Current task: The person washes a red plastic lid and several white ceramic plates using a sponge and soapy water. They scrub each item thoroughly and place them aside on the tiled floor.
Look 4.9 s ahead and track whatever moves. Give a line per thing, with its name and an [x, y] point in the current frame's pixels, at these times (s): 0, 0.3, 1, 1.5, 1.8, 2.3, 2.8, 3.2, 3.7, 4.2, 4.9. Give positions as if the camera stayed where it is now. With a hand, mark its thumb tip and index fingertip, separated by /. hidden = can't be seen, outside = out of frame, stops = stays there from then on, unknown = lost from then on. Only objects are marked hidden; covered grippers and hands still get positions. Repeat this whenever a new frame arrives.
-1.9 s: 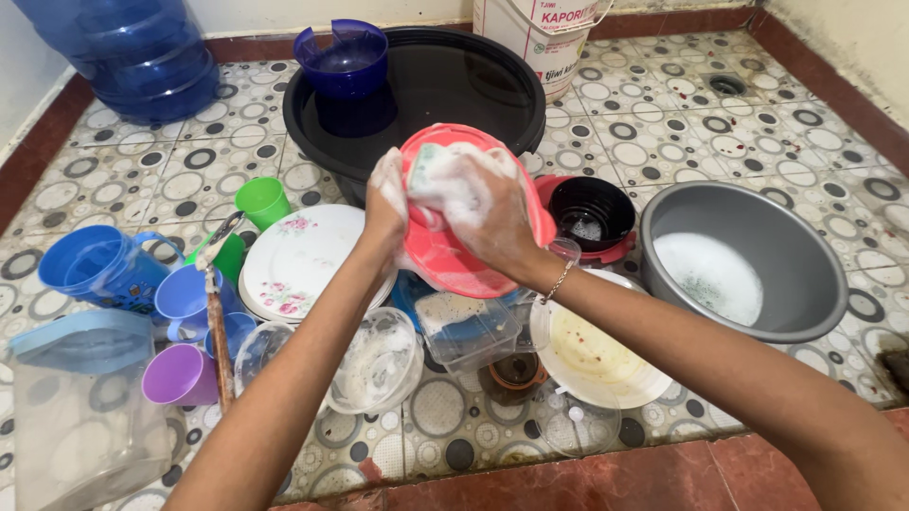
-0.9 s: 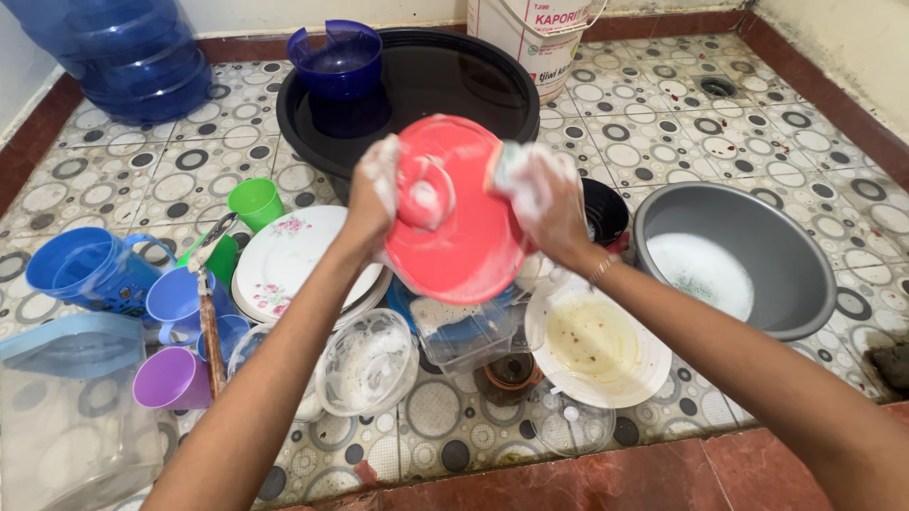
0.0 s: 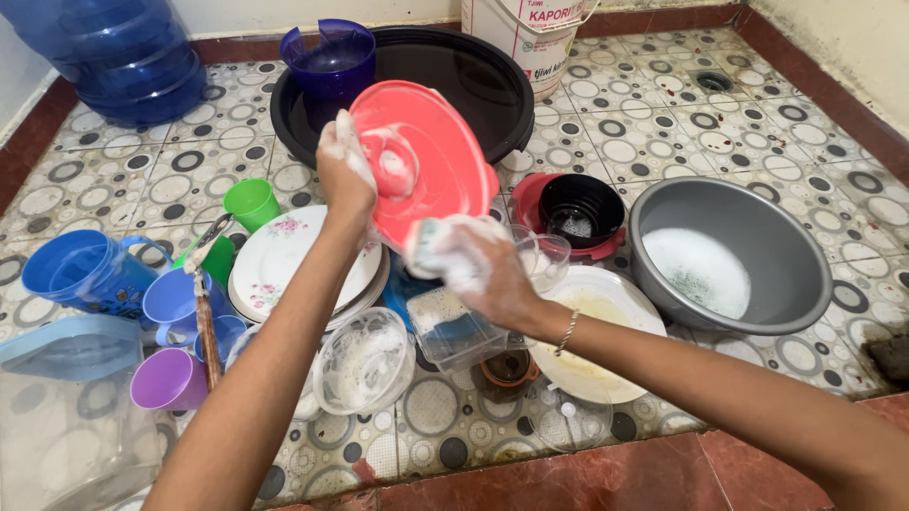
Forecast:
red plastic lid: [419, 163] [428, 153] [468, 225] [435, 182] [402, 190] [452, 168] [431, 199] [468, 219] [424, 209] [416, 185] [421, 184]
yellow and green sponge: [430, 247] [426, 250] [471, 121] [474, 186] [443, 223] [458, 195] [472, 169] [446, 131] [481, 207] [414, 240] [512, 192]
left hand: [342, 111]/[363, 131] [339, 106]/[367, 121] [420, 136]/[435, 162] [356, 116]/[382, 131] [348, 148]/[378, 150] [370, 159]/[378, 165] [363, 145]/[372, 158] [398, 150]/[406, 171] [367, 155]/[371, 169] [343, 154]/[350, 165] [345, 145]/[353, 153]
right hand: [452, 282]/[444, 252] [443, 283]/[445, 234] [470, 157]/[480, 123] [478, 213]/[483, 190] [446, 249]/[433, 189] [508, 148]/[503, 119] [461, 193]/[473, 166] [452, 152]/[450, 132] [488, 227]/[490, 209] [416, 263]/[422, 241] [512, 218]/[518, 197]

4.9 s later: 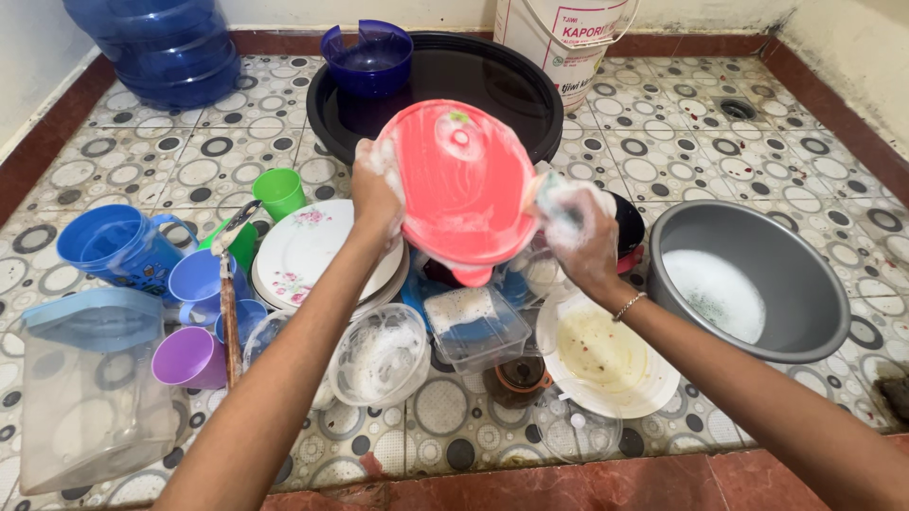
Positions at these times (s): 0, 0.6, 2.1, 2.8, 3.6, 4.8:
red plastic lid: [457, 185] [443, 181] [440, 127] [163, 187] [168, 286] [165, 290]
yellow and green sponge: [548, 199] [494, 255] [488, 232] [287, 193] [234, 239] [520, 211]
left hand: [388, 141]/[394, 150] [368, 158]/[374, 163] [376, 130]/[360, 102] [159, 230]/[109, 196] [173, 272]/[154, 250] [347, 262]/[324, 239]
right hand: [546, 225]/[554, 204] [495, 278]/[491, 271] [495, 213]/[474, 216] [303, 175]/[304, 151] [241, 225]/[251, 209] [524, 203]/[527, 196]

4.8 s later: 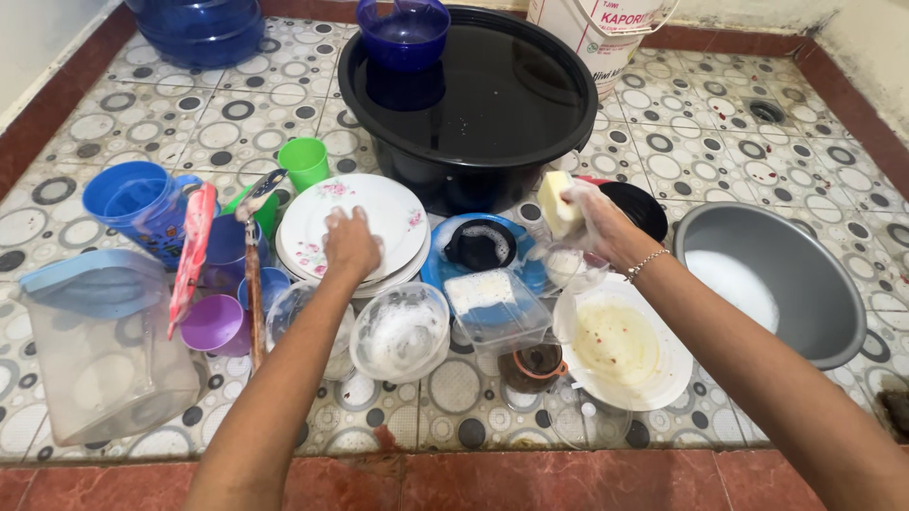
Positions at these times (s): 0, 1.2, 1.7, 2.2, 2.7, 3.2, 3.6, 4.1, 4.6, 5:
yellow and green sponge: [560, 203] [564, 250] [517, 268] [546, 233] [716, 246] [731, 302] stops
clear plastic clamshell box: [496, 308] [496, 308] [496, 308] [496, 308] [491, 305] [496, 306] [523, 271] [614, 285] [630, 315] [641, 318]
left hand: [377, 240]/[356, 214] [334, 249]/[290, 233] [343, 252]/[296, 229] [425, 255]/[404, 231] [442, 287]/[446, 282] [455, 288]/[448, 281] [471, 252]/[464, 238] [571, 282]/[557, 266] [596, 320]/[587, 292] [561, 319]/[562, 302]
right hand: [564, 195]/[564, 188] [570, 242]/[567, 226] [518, 300]/[525, 257] [540, 246]/[559, 214] [710, 255]/[742, 239] [527, 269]/[544, 287] [540, 255]/[549, 241] [648, 279]/[644, 261] [660, 327]/[668, 309] [597, 369]/[602, 355]

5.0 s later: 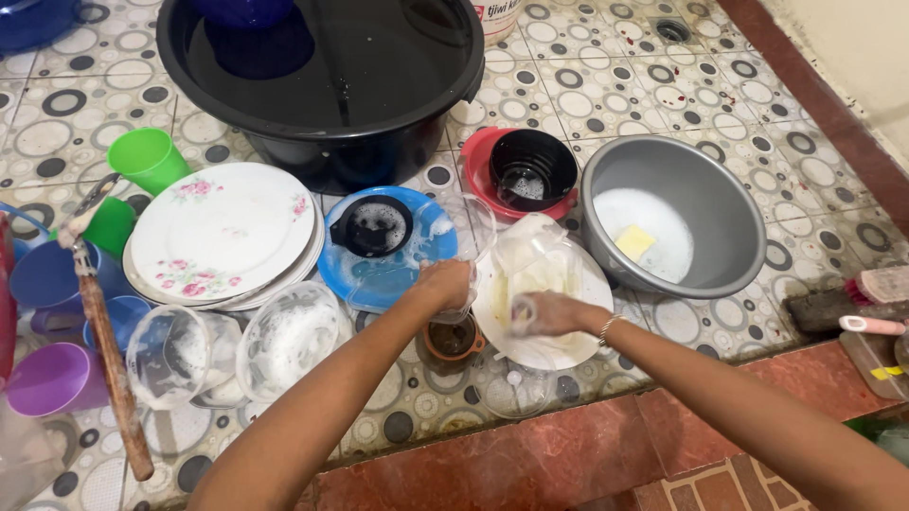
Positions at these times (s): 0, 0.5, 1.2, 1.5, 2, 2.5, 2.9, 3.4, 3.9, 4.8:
brown jar with orange rim: [450, 339] [450, 339] [456, 316] [505, 268] [545, 296] [549, 304] stops
clear round plastic lid: [516, 383] [516, 383] [519, 332] [587, 238] [610, 246] [559, 271] hidden hidden hidden hidden
blue plastic plate: [386, 248] [386, 248] [386, 248] [386, 248] [386, 248] [386, 248] [388, 247] [388, 250] [387, 248] [444, 221]
small black round lid: [374, 226] [374, 226] [374, 226] [374, 226] [374, 226] [374, 226] [374, 226] [374, 226] [374, 226] [432, 205]
small clear plastic cup: [466, 227] [466, 227] [466, 227] [466, 227] [466, 227] [466, 227] [466, 227] [466, 227] [466, 227] [489, 156]
left hand: [468, 294]/[469, 274] [444, 324]/[466, 313] [451, 289]/[453, 277] [483, 257]/[463, 250] [539, 293]/[519, 297] [474, 278]/[457, 271] [405, 285]/[357, 275] [383, 282]/[328, 284] [370, 292]/[329, 290] [428, 271]/[408, 260]
right hand: [512, 338]/[517, 321] [506, 326]/[502, 278] [514, 324]/[510, 315] [587, 217]/[590, 216] [598, 229]/[619, 230] [534, 266]/[535, 230] [481, 336]/[468, 307] [529, 238]/[536, 202] [603, 219]/[614, 191] [483, 204]/[486, 163]

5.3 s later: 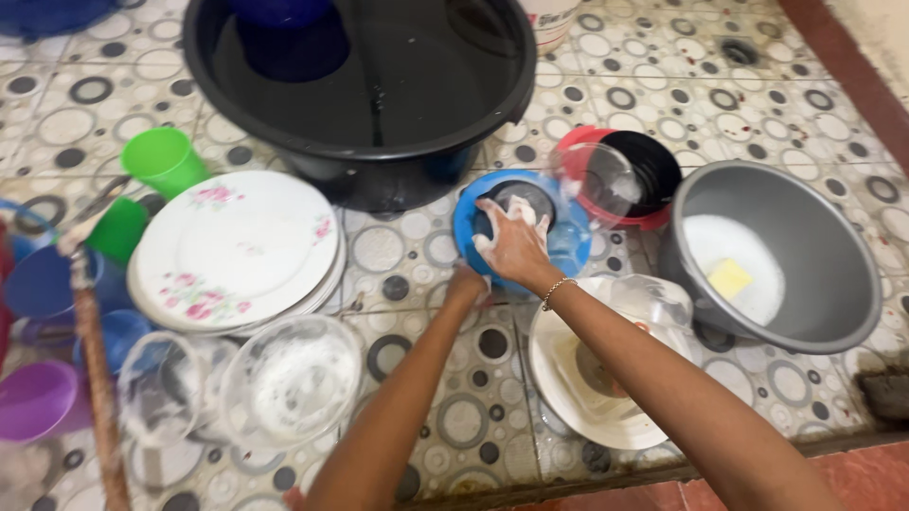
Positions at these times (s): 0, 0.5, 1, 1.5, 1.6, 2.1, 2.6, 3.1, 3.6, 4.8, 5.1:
stack of white floral plates: [234, 251] [234, 251] [234, 251] [234, 251] [234, 251] [242, 255] [231, 255] [235, 253] [242, 255] [400, 295] [434, 304]
wide clear plastic bowl: [291, 380] [288, 395] [282, 406] [231, 454] [225, 454] [205, 454] stops
left hand: [491, 278]/[488, 273] [304, 280]/[318, 268] [318, 345]/[327, 334] [266, 383]/[277, 372] [264, 383]/[270, 370] [225, 299]/[204, 312] [206, 297]/[123, 284] [196, 299]/[209, 309] [176, 255]/[193, 275] [353, 299]/[308, 294] [384, 312]/[338, 306]
right hand: [474, 242]/[480, 199] [378, 338]/[363, 319] [352, 352]/[357, 354] [288, 398]/[294, 398] [289, 396]/[314, 379] [349, 284]/[361, 281] [314, 251]/[312, 251] [322, 246]/[326, 251] [312, 233]/[342, 217] [458, 269]/[475, 244] [489, 275]/[506, 251]

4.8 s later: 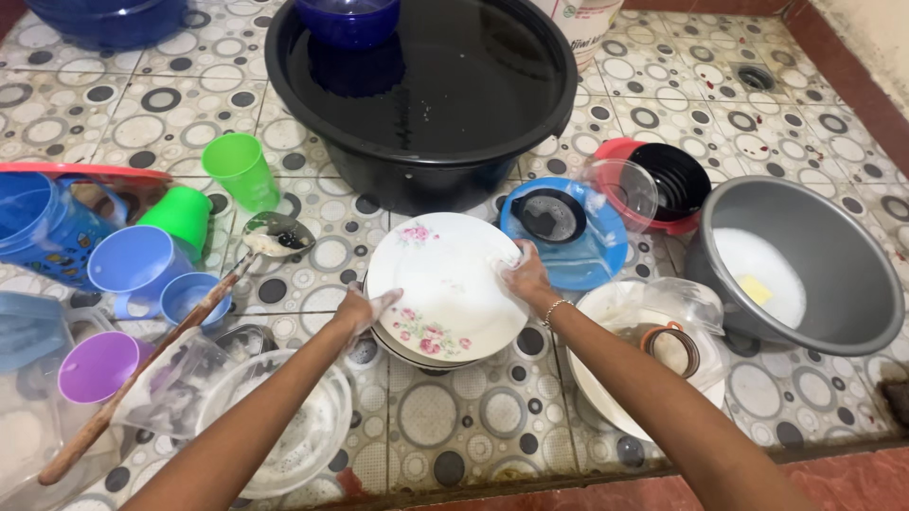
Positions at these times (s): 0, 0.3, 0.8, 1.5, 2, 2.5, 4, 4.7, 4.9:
yellow and green sponge: [754, 290] [754, 290] [754, 290] [754, 290] [754, 290] [754, 290] [718, 279] [711, 268] [719, 261]
stack of white floral plates: [447, 288] [479, 298] [512, 297] [513, 298] [512, 300] [509, 304] [495, 303] [499, 301] [505, 299]
metal ladle with wooden handle: [185, 326] [185, 326] [185, 326] [179, 315] [65, 326] [68, 320] hidden hidden hidden
left hand: [403, 292]/[357, 287] [432, 304]/[385, 299] [350, 282]/[350, 274] [196, 308]/[200, 292] [94, 309]/[87, 294] [105, 316]/[71, 302] [501, 251]/[495, 229] [462, 254]/[442, 235] [462, 265]/[436, 251]
right hand: [499, 268]/[515, 245] [529, 275]/[544, 253] [551, 268]/[558, 241] [532, 267]/[542, 235] [526, 270]/[536, 239] [523, 273]/[534, 242] [716, 287]/[727, 276] [705, 278]/[703, 259] [717, 273]/[714, 249]

